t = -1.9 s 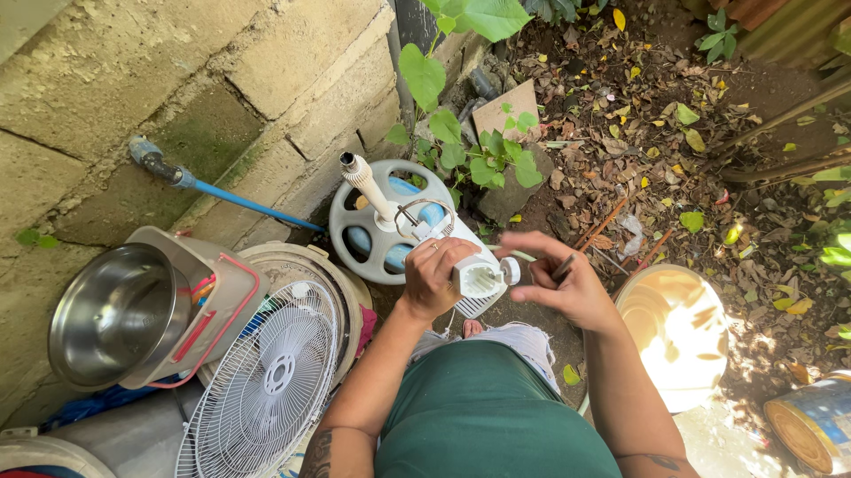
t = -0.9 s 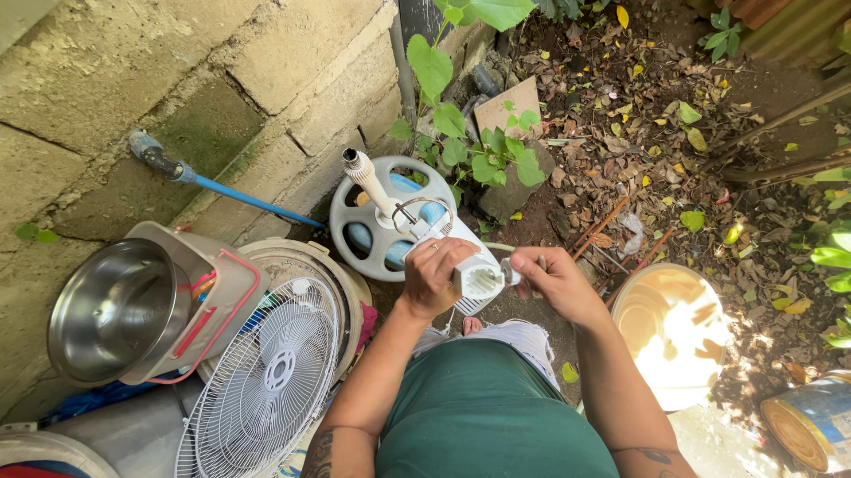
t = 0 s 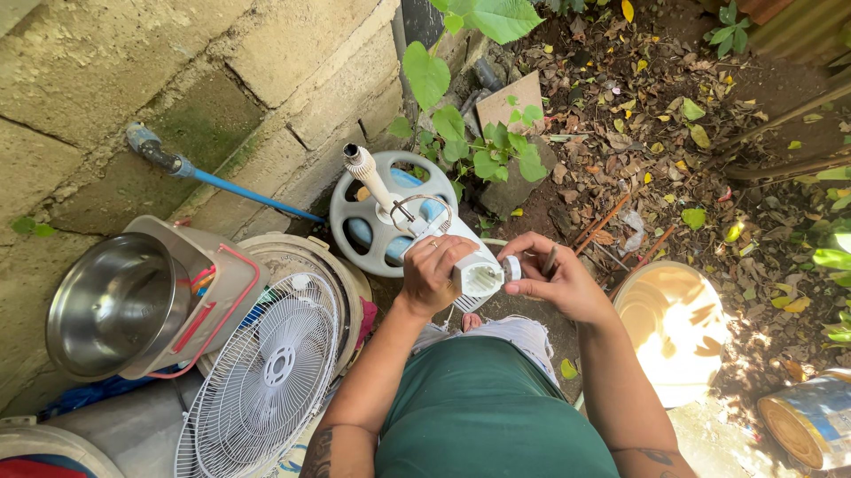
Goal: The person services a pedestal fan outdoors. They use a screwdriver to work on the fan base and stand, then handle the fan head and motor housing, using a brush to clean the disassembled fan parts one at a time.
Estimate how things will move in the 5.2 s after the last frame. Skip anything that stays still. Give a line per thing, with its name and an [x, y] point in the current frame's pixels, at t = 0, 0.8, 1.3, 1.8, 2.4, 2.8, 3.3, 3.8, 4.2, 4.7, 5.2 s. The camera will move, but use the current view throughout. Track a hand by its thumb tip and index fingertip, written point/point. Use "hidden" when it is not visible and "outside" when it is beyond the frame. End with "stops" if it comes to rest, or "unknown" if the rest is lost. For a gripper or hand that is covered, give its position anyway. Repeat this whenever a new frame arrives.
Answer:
white fan motor housing: [471, 267] [469, 271] [465, 270] [452, 303] [400, 294] [301, 301] [252, 301] [257, 306] [255, 304] [265, 315] [265, 315]
small white screw knob: [512, 268] [507, 272] [533, 262] [501, 254] [434, 259] [353, 245] [281, 265] [287, 271] [276, 284] [271, 281] [359, 260]
thin long-handled brush: [549, 262] [547, 267] [580, 265] [533, 258] [464, 266] [377, 252] [295, 266] [302, 266] [293, 276] [294, 272] [395, 254]
left hand: [473, 257]/[470, 246] [476, 262]/[467, 251] [478, 267]/[459, 247] [461, 288]/[440, 271] [403, 286]/[369, 287] [268, 300]/[244, 309] [220, 288]/[197, 297] [226, 288]/[204, 293] [232, 292]/[204, 293] [278, 317]/[196, 327] [368, 270]/[341, 248]
right hand: [506, 291]/[502, 263] [516, 268]/[508, 281] [528, 281]/[528, 247] [504, 257]/[496, 250] [437, 263]/[431, 257] [342, 242]/[341, 235] [256, 263]/[262, 255] [270, 276]/[276, 269] [262, 289]/[267, 283] [262, 278]/[263, 280] [376, 246]/[365, 259]

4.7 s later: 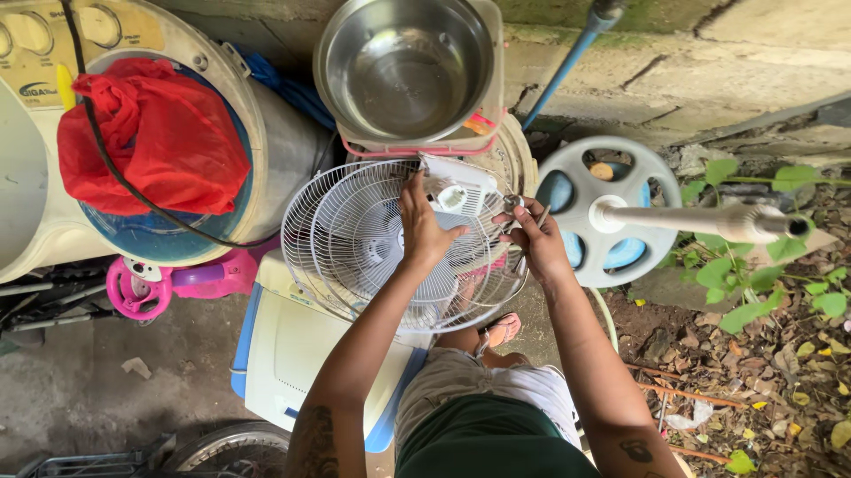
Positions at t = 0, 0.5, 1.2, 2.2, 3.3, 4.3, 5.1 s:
small white screw knob: [513, 203] [633, 315] outside [816, 463] [799, 423] [802, 432] [813, 446]
thin long-handled brush: [540, 222] [652, 336] outside outside outside outside outside
left hand: [472, 225]/[419, 162] [644, 346]/[657, 309] outside [799, 470]/outside [783, 436]/[842, 424] [770, 431]/[844, 439] [793, 456]/outside
right hand: [514, 197]/[504, 189] [652, 316]/[617, 300] outside outside outside outside outside

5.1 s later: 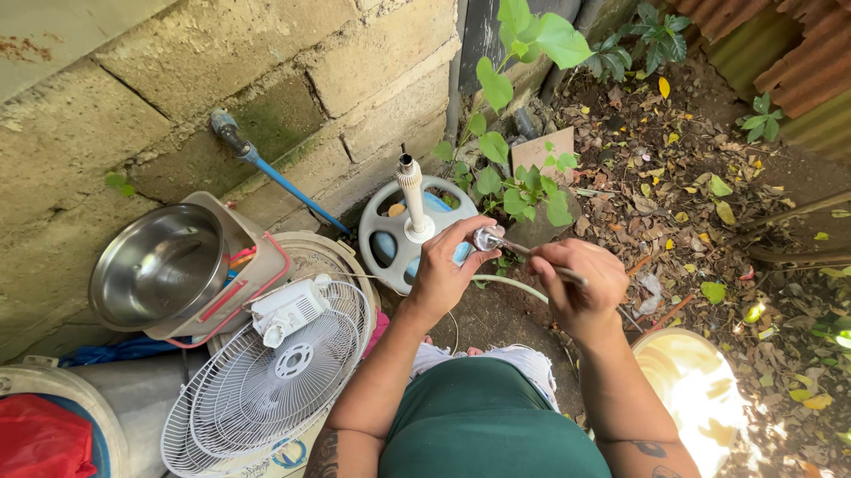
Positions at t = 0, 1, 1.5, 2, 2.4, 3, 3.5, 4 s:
left hand: [495, 253]/[491, 221] [495, 249]/[492, 218] [493, 244]/[491, 215] [497, 242]/[494, 212] [499, 241]/[496, 208] [498, 236]/[486, 211] [489, 234]/[483, 211] [491, 235]/[476, 212]
right hand: [531, 253]/[541, 254] [531, 248]/[536, 243] [527, 253]/[539, 245] [528, 243]/[537, 235] [529, 246]/[536, 239] [521, 274]/[534, 263] [506, 277]/[522, 258] [539, 268]/[548, 253]

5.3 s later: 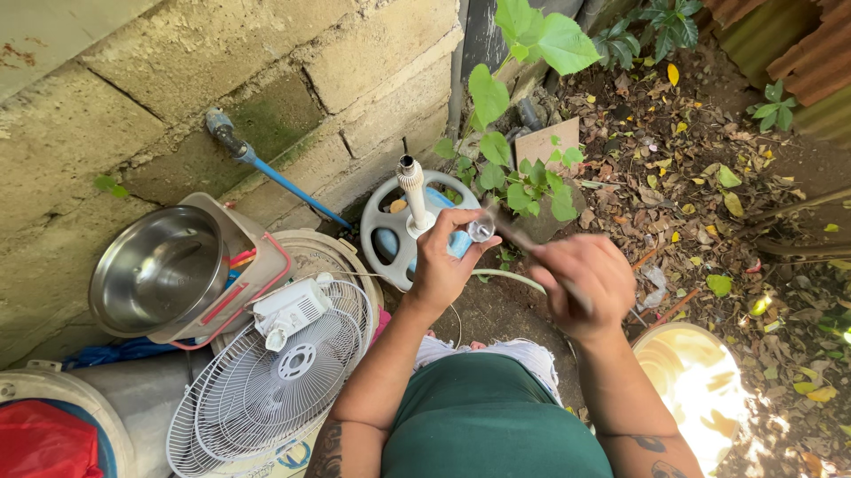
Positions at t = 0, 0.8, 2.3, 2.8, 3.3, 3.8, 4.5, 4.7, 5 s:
small white screw knob: [481, 228] [480, 231] [478, 240] [484, 247] [488, 247] [492, 249] [490, 246] [492, 246] [484, 249]
thin long-handled brush: [539, 256] [558, 256] [557, 270] [572, 258] [573, 263] [565, 273] [575, 267] [579, 261] [561, 268]
left hand: [493, 240]/[476, 216] [473, 245]/[487, 221] [480, 260]/[496, 233] [492, 268]/[502, 228] [491, 266]/[495, 233] [499, 268]/[506, 237] [494, 262]/[493, 233] [493, 260]/[499, 233] [486, 264]/[494, 235]
right hand: [531, 259]/[544, 251] [579, 258]/[573, 248] [577, 269]/[571, 263] [598, 252]/[587, 249] [591, 256]/[579, 258] [577, 264]/[579, 262] [591, 252]/[583, 255] [594, 248]/[586, 249] [578, 249]/[569, 253]

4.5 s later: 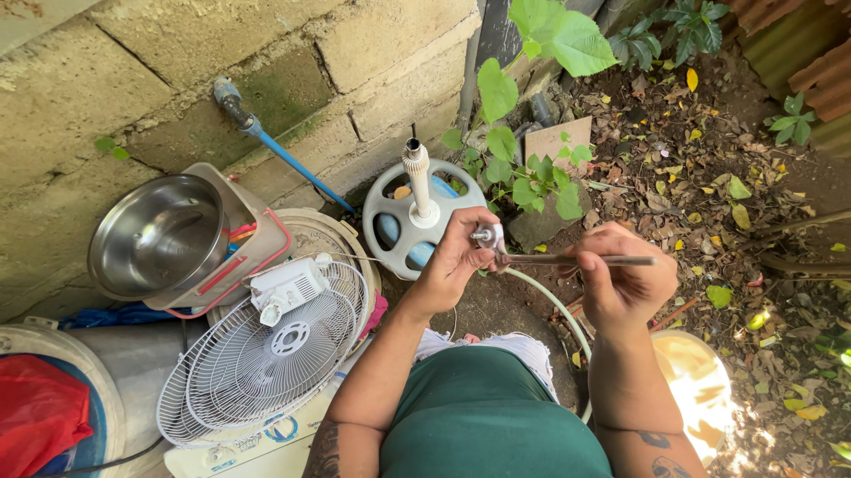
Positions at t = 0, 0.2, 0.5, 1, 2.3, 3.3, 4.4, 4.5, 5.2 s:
small white screw knob: [488, 235] [490, 235] [482, 238] [475, 242] [490, 231] [473, 232] [466, 225] [463, 227] [421, 237]
thin long-handled brush: [572, 260] [577, 254] [557, 260] [564, 254] [565, 242] [559, 236] [542, 236] [555, 235] [462, 262]
left hand: [491, 251]/[493, 222] [490, 249]/[498, 222] [483, 253]/[493, 224] [485, 256]/[486, 229] [482, 245]/[497, 217] [465, 240]/[481, 222] [463, 230]/[477, 214] [477, 235]/[472, 211] [438, 253]/[432, 226]
right hand: [589, 246]/[581, 249] [592, 242]/[584, 243] [576, 242]/[567, 246] [584, 242]/[574, 244] [579, 235]/[571, 235] [570, 233]/[561, 231] [545, 234]/[550, 235] [562, 230]/[562, 229] [464, 270]/[469, 262]

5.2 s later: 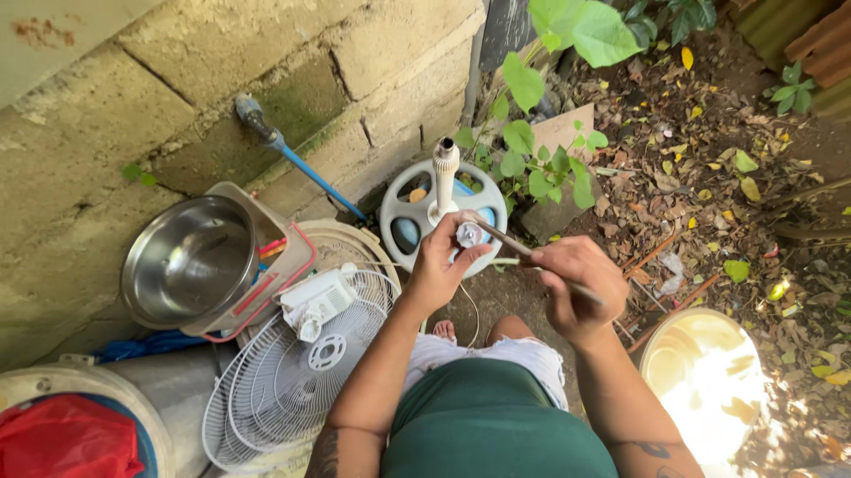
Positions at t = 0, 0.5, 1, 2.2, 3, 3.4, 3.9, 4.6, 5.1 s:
small white screw knob: [469, 235] [491, 232] [507, 236] [469, 237] [472, 251] [479, 255] [480, 254] [467, 246] [467, 245]
thin long-handled brush: [532, 255] [575, 214] [581, 219] [527, 276] [547, 266] [534, 278] [524, 279] [515, 267] [517, 251]
left hand: [489, 249]/[479, 223] [509, 248]/[510, 229] [527, 254]/[527, 233] [481, 245]/[469, 221] [461, 255]/[481, 241] [464, 256]/[489, 251] [462, 250]/[491, 251] [444, 228]/[479, 252] [444, 225]/[477, 256]
right hand: [535, 262]/[539, 253] [591, 213]/[582, 211] [590, 221]/[585, 219] [519, 280]/[532, 271] [561, 251]/[554, 259] [531, 268]/[543, 270] [511, 279]/[527, 273] [505, 272]/[518, 263] [525, 255]/[526, 248]

